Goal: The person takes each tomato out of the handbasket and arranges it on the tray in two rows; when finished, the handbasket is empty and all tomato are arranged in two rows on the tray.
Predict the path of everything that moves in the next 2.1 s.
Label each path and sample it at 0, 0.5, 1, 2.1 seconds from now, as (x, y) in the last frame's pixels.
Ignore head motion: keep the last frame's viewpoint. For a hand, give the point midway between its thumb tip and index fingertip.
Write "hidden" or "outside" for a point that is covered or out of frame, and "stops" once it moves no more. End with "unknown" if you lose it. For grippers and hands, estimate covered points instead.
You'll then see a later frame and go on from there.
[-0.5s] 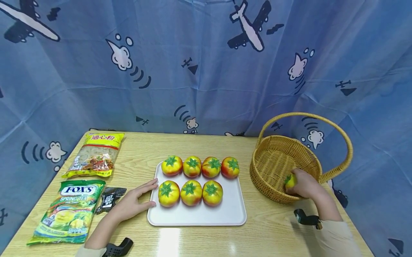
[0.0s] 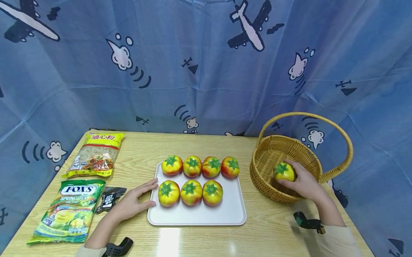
yellow-red tomato: (285, 173) (276, 169) (259, 175) hidden
right hand: (287, 169) (280, 167) (264, 174) unknown

